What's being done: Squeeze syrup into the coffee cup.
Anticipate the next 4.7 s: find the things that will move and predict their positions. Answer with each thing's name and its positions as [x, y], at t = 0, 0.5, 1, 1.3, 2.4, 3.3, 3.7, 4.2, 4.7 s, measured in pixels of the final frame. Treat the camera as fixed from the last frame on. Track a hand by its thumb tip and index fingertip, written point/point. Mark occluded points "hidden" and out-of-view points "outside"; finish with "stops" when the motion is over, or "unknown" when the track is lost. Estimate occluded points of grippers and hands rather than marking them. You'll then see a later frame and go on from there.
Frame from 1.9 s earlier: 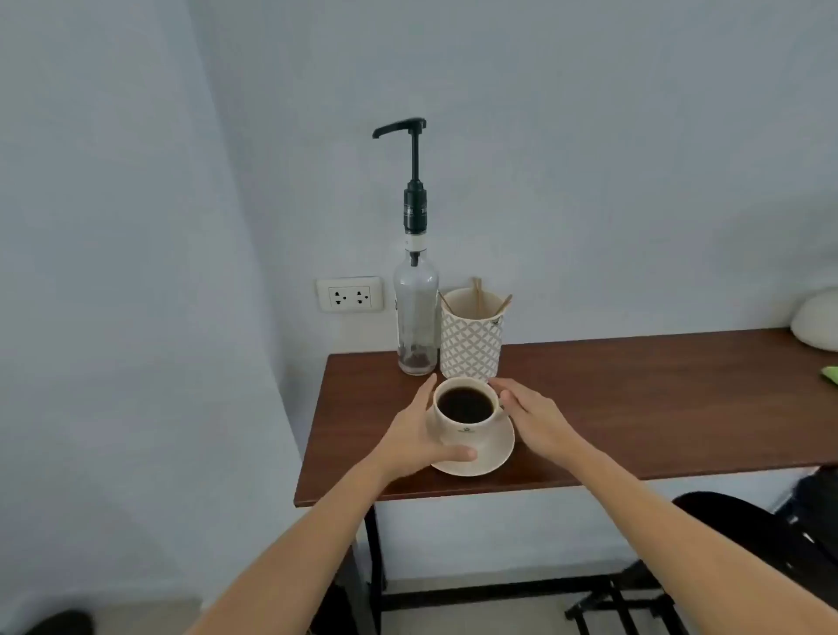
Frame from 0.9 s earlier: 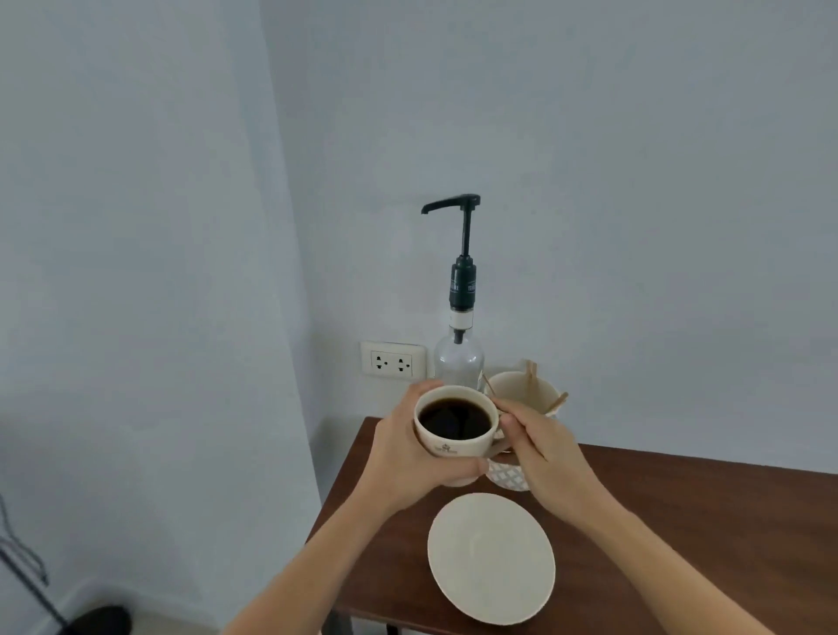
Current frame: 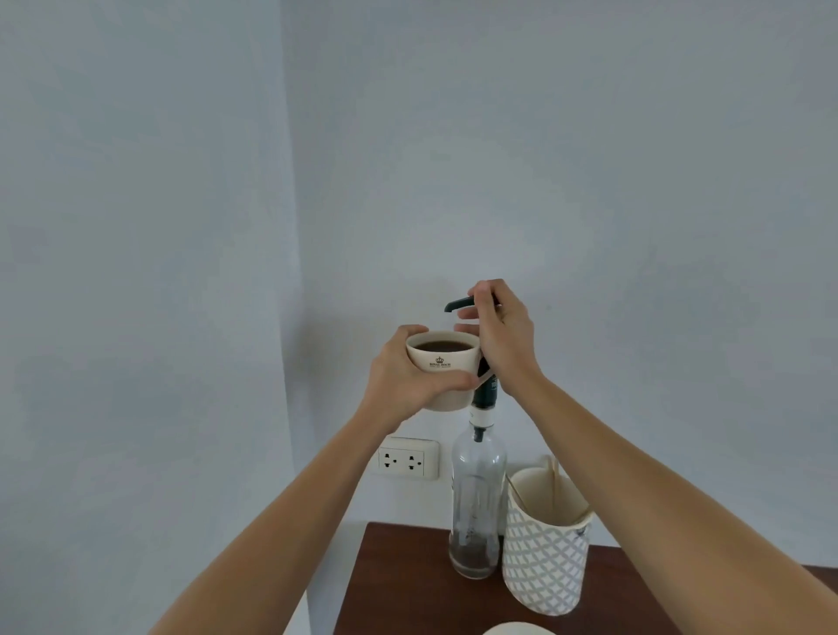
left hand: [477, 379]/[435, 331] [469, 368]/[430, 323] stops
right hand: [486, 283]/[470, 299] [480, 294]/[470, 307] [485, 298]/[470, 307] stops

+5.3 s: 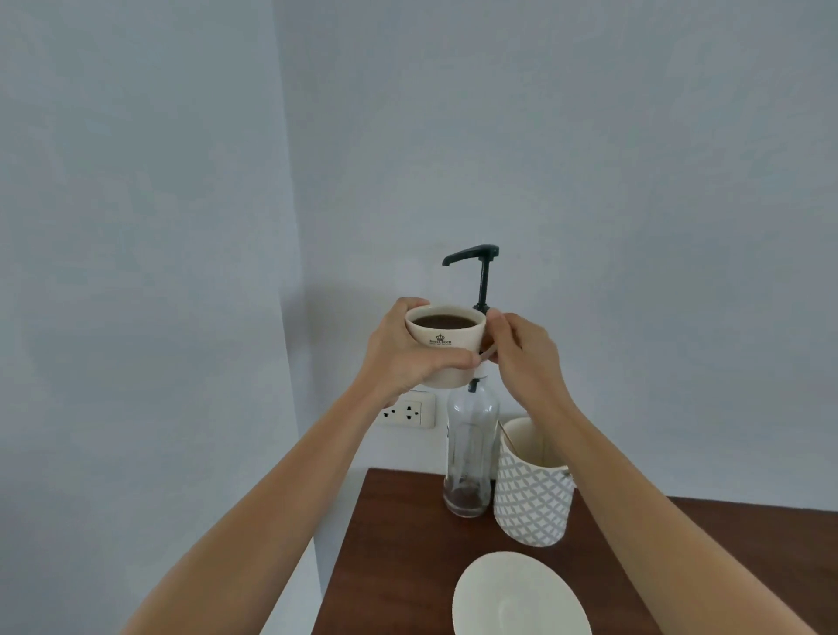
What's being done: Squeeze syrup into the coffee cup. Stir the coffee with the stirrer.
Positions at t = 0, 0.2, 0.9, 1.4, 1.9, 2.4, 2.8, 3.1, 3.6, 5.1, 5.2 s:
white coffee cup: [445, 343] [465, 386] [532, 577] [533, 600] stops
wooden stirrer: hidden hidden hidden hidden [582, 435] [574, 441] [589, 513] [583, 568] [572, 569] [545, 551] [561, 543]
left hand: [480, 361]/[438, 309] [504, 415]/[456, 350] outside/[526, 534] outside/[529, 555] [530, 462]/[517, 426] [524, 481]/[516, 446] [514, 543]/[496, 487] outside/[523, 542] outside/[512, 546] outside/[518, 548] outside/[522, 549]
right hand: [495, 308]/[480, 339] [514, 355]/[489, 381] [578, 559]/[550, 562] [579, 588]/[551, 583] [600, 424]/[607, 428] [588, 421]/[585, 430] [644, 447]/[638, 457] [578, 548]/[591, 554] [568, 542]/[579, 554] [543, 535]/[549, 551] [559, 524]/[568, 542]

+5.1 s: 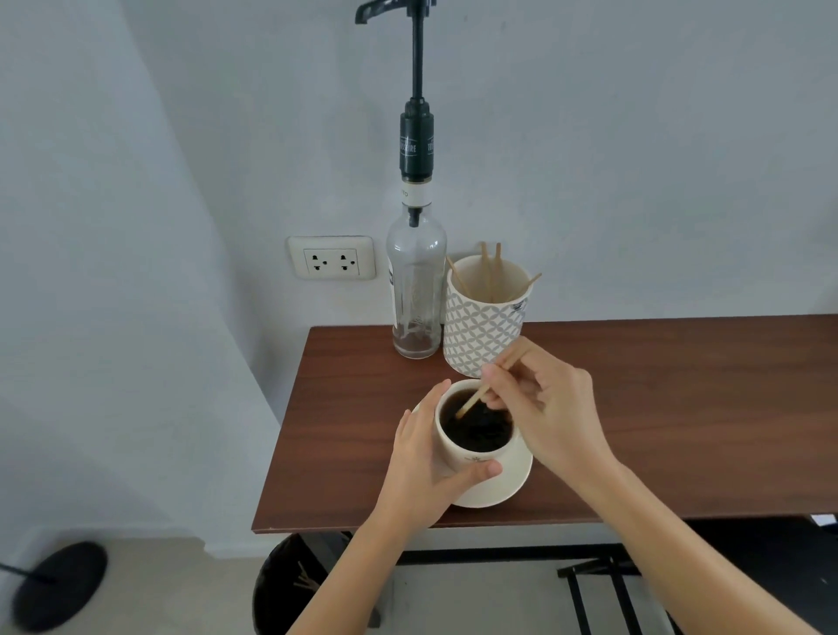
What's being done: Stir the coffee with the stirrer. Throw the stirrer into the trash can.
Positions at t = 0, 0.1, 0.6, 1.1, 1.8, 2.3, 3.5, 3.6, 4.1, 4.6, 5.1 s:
wooden stirrer: [491, 382] [508, 372] [530, 377] [522, 390] [532, 383] [502, 378] [533, 373] [555, 361] [566, 371] [284, 402] [206, 526]
left hand: [505, 459]/[465, 382] [506, 459]/[468, 383] [508, 462]/[469, 381] [507, 460]/[468, 380] [508, 460]/[464, 380] [505, 458]/[466, 381] [505, 460]/[458, 380] [505, 459]/[457, 377] [506, 468]/[445, 374] [148, 398]/[126, 369] [165, 402]/[139, 373]
right hand: [490, 367]/[496, 382] [507, 355]/[515, 371] [531, 356]/[540, 372] [517, 372]/[520, 388] [531, 363]/[535, 379] [500, 367]/[501, 379] [543, 349]/[542, 359] [562, 342]/[559, 350] [584, 340]/[582, 354] [325, 378]/[313, 387] [214, 511]/[223, 508]

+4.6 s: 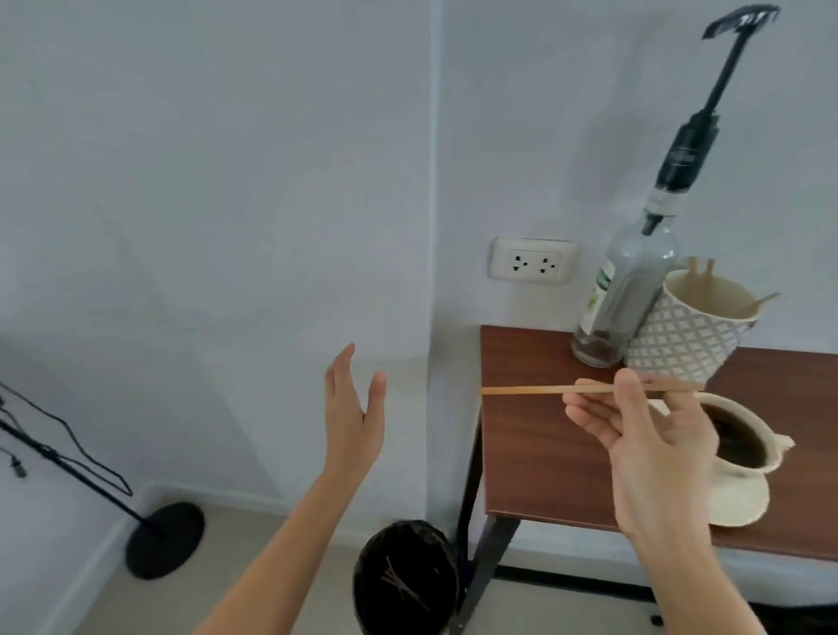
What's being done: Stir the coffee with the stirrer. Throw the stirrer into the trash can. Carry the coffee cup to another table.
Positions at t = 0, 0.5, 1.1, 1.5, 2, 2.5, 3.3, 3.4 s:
white coffee cup: [733, 443] [733, 443] [733, 443] [733, 443] [733, 443] [700, 438] [718, 486] [719, 494]
white saucer: [720, 478] [720, 478] [720, 478] [720, 478] [720, 478] [679, 467] [691, 512] [692, 520]
wooden stirrer: [589, 389] [389, 504] hidden hidden hidden hidden hidden hidden
left hand: [378, 373]/[351, 345] [343, 381]/[321, 351] [369, 367]/[346, 333] [651, 472]/[595, 369] [757, 476]/[673, 392] [748, 519]/[667, 408] [740, 579]/[669, 453] [740, 584]/[669, 460]
right hand: [630, 371]/[614, 378] [393, 490]/[397, 489] [413, 433]/[416, 421] [750, 445]/[737, 440] [782, 442]/[747, 429] [737, 474]/[738, 447] [758, 550]/[771, 502] [760, 558]/[772, 509]

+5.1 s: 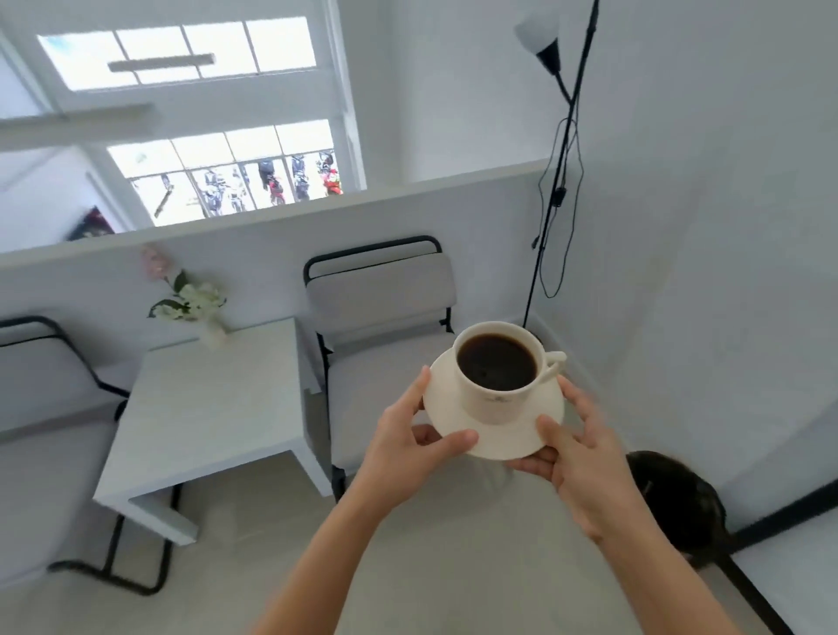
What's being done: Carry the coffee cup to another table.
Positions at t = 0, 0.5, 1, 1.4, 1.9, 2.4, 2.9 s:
white coffee cup: [496, 372] [235, 357] [129, 329] [116, 337] [157, 370] [203, 406] [210, 412]
white saucer: [494, 399] [238, 381] [134, 343] [113, 347] [155, 375] [201, 409] [207, 414]
left hand: [474, 437]/[448, 365] [224, 412]/[193, 367] [122, 363]/[86, 336] [100, 366]/[73, 345] [146, 395]/[122, 369] [191, 424]/[175, 405] [197, 429]/[184, 413]
right hand: [536, 420]/[544, 377] [281, 382]/[287, 346] [174, 342]/[169, 316] [141, 346]/[147, 326] [174, 378]/[182, 360] [217, 412]/[225, 396] [223, 416]/[230, 401]

